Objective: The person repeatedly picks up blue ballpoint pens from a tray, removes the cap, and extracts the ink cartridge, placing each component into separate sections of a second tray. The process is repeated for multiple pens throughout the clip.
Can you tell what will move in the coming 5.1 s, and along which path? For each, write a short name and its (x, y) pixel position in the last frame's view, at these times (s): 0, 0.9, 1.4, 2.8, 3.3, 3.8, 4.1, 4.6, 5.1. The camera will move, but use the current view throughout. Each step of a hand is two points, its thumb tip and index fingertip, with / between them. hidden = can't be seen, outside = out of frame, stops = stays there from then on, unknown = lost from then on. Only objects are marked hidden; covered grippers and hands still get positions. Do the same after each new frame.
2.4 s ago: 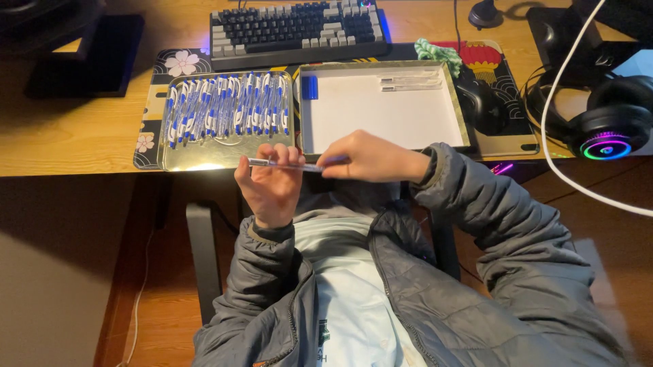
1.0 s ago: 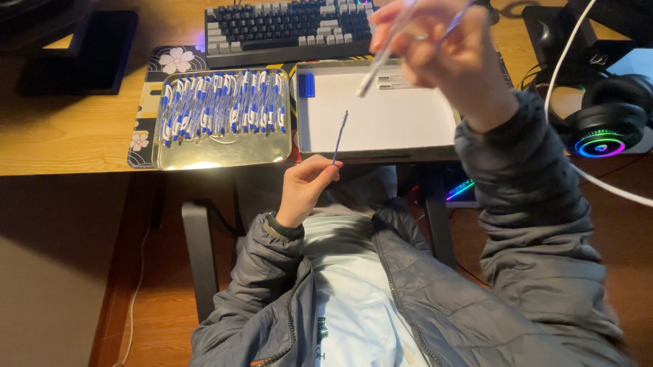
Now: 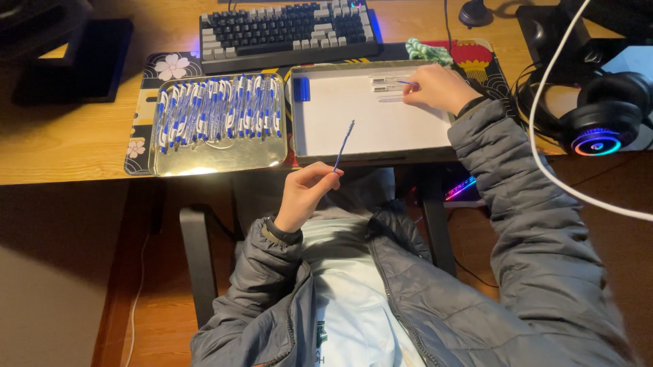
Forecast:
blue ink refill: (344, 146) (347, 144) (331, 139) (374, 171) (335, 141) (331, 125) (399, 136) hidden hidden
blue ink refill: (407, 84) (403, 73) (363, 103) (301, 130) (300, 127) (338, 109) (401, 116) (416, 128) (421, 117)
left hand: (336, 175)/(342, 176) (337, 174)/(343, 176) (329, 167)/(334, 164) (356, 196)/(360, 195) (335, 172)/(340, 168) (331, 167)/(333, 150) (330, 168)/(331, 148) (325, 168)/(329, 147) (324, 168)/(326, 146)
right hand: (405, 97)/(411, 99) (393, 84)/(395, 84) (337, 122)/(326, 118) (304, 155)/(302, 151) (297, 124)/(293, 120) (327, 124)/(314, 106) (394, 138)/(397, 132) (414, 150)/(414, 146) (411, 140)/(409, 135)

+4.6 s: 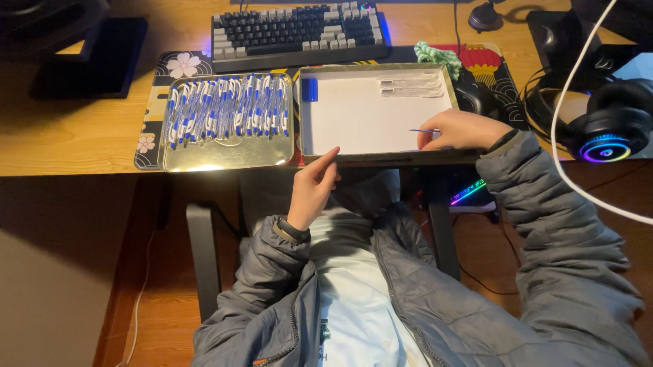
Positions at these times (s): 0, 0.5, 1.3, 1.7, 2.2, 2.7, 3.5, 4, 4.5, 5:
blue ink refill: (425, 131) (430, 119) (489, 109) (477, 119) (494, 119) (440, 144) (392, 156) (370, 180) stops
clear ballpoint pen with white clip: hidden hidden hidden hidden (200, 127) (260, 138) (323, 168) (328, 156) stops
blue pen cap: hidden hidden hidden hidden hidden hidden (322, 143) (307, 146) stops
left hand: (334, 167)/(338, 147) (333, 168)/(336, 146) (242, 135)/(232, 120) (213, 132)/(211, 122) (203, 136)/(200, 126) (246, 145)/(229, 124) (318, 156)/(331, 144) (325, 155)/(316, 144) stops
right hand: (423, 152)/(423, 148) (421, 142)/(418, 137) (456, 104)/(451, 109) (449, 113)/(442, 122) (465, 112)/(455, 121) (413, 142)/(405, 146) (373, 157)/(368, 147) (348, 171)/(341, 167) stops

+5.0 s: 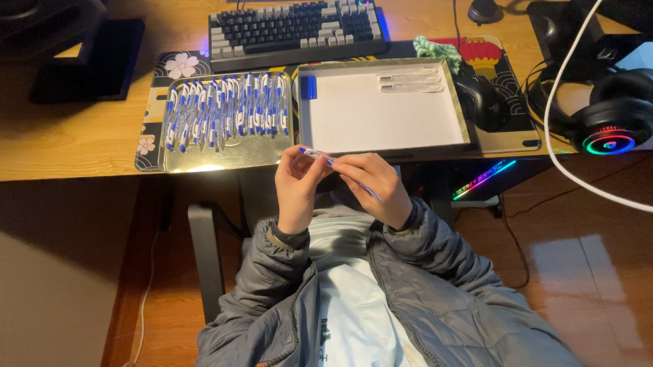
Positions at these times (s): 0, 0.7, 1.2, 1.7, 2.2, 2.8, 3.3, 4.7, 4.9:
blue ink refill: (363, 187) (374, 164) (387, 152) (391, 161) (395, 170) (393, 172) (389, 172) hidden (422, 208)
clear ballpoint pen with white clip: (324, 158) (334, 173) (335, 171) (338, 177) (347, 174) (343, 177) (341, 178) (321, 176) (310, 175)
blue pen cap: (302, 150) (319, 166) (335, 165) (346, 169) (358, 167) (356, 174) (354, 172) (346, 164) (336, 164)
left hand: (324, 157)/(310, 147) (340, 171)/(334, 162) (349, 176)/(339, 171) (349, 176)/(340, 174) (357, 181)/(352, 172) (355, 182)/(356, 176) (351, 182)/(352, 175) (345, 175)/(346, 169) (334, 169)/(339, 163)
right hand: (340, 173)/(334, 168) (348, 167)/(343, 164) (371, 158)/(353, 150) (345, 172)/(346, 166) (359, 164)/(359, 161) (357, 166)/(352, 162) (354, 167)/(354, 161) (381, 267)/(379, 267) (353, 182)/(345, 175)

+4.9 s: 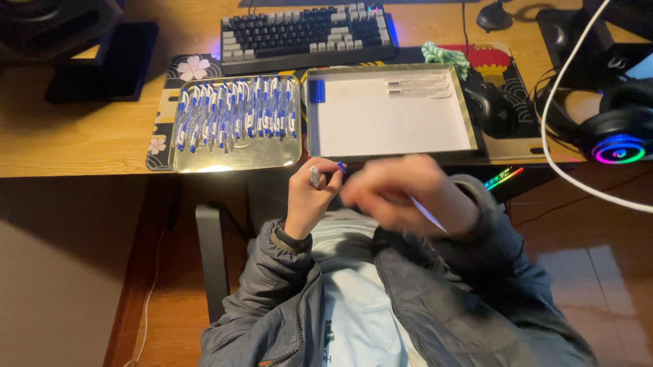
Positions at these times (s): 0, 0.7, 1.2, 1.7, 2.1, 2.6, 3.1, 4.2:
blue ink refill: (426, 213) (344, 156) (334, 64) (318, 64) (328, 61) (329, 147) (366, 141) (452, 62)
clear ballpoint pen with white clip: (315, 177) (312, 180) (300, 176) (295, 177) (295, 174) (277, 180) (288, 170) (383, 67)
blue pen cap: (342, 167) (324, 160) (325, 82) (318, 98) stops
left hand: (340, 172)/(344, 166) (314, 160)/(321, 150) (308, 158)/(307, 145) (306, 160)/(305, 146) (312, 162)/(304, 146) (256, 157)/(295, 181) (245, 178)/(270, 161) (345, 175)/(347, 177)
right hand: (359, 186)/(351, 178) (331, 165)/(328, 155) (331, 92)/(331, 83) (321, 94)/(324, 90) (328, 78)/(329, 85) (318, 161)/(322, 164) (329, 159)/(323, 152) (383, 77)/(379, 66)

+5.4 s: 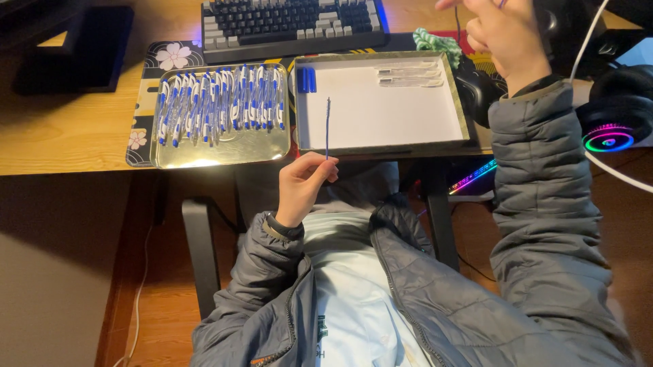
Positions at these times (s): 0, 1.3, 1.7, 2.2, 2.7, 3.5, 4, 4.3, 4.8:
blue ink refill: hidden (407, 45) (361, 93) (330, 110) (309, 120) (315, 118) (330, 121) (391, 100) (419, 115)
blue ink refill: (328, 128) (330, 130) (330, 133) (375, 163) (400, 199) (357, 150) (316, 132) (391, 117) (426, 131)
left hand: (331, 162)/(336, 165) (333, 164)/(338, 167) (335, 162)/(337, 167) (358, 185)/(357, 185) (369, 208)/(369, 207) (348, 176)/(352, 174) (329, 159)/(337, 154) stops
right hand: outside/(445, 8) (407, 48)/(405, 53) (333, 113)/(325, 107) (331, 76)/(332, 72) (312, 147)/(309, 141) (306, 127)/(307, 136) (315, 143)/(310, 138) (389, 114)/(376, 108) (422, 135)/(424, 131)

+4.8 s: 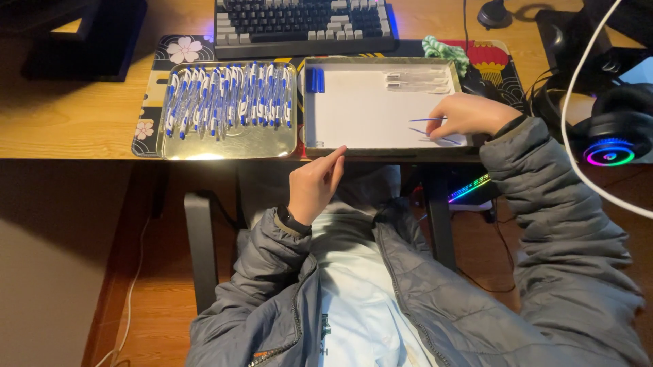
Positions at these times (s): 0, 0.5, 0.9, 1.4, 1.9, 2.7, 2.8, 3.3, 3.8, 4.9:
blue ink refill: (426, 119) (427, 130) (427, 122) (445, 131) (446, 145) (428, 142) (431, 144) (395, 153) (428, 140) (395, 169)
blue and white ballpoint pen: hidden hidden hidden hidden (231, 112) (299, 102) (365, 137) (372, 158) (357, 152) (351, 160)
left hand: (340, 160)/(346, 148) (339, 161)/(346, 147) (340, 162)/(347, 147) (290, 139)/(296, 129) (234, 123)/(234, 122) (280, 132)/(284, 120) (328, 155)/(332, 142) (364, 171)/(372, 160) (355, 160)/(354, 149) (345, 154)/(341, 141)
right hand: (429, 139)/(431, 135) (429, 146)/(434, 145) (427, 133)/(430, 140) (430, 139)/(424, 145) (430, 148)/(423, 156) (415, 144)/(406, 141) (410, 143)/(410, 110) (369, 152)/(367, 147) (423, 131)/(392, 139) (364, 159)/(357, 154)

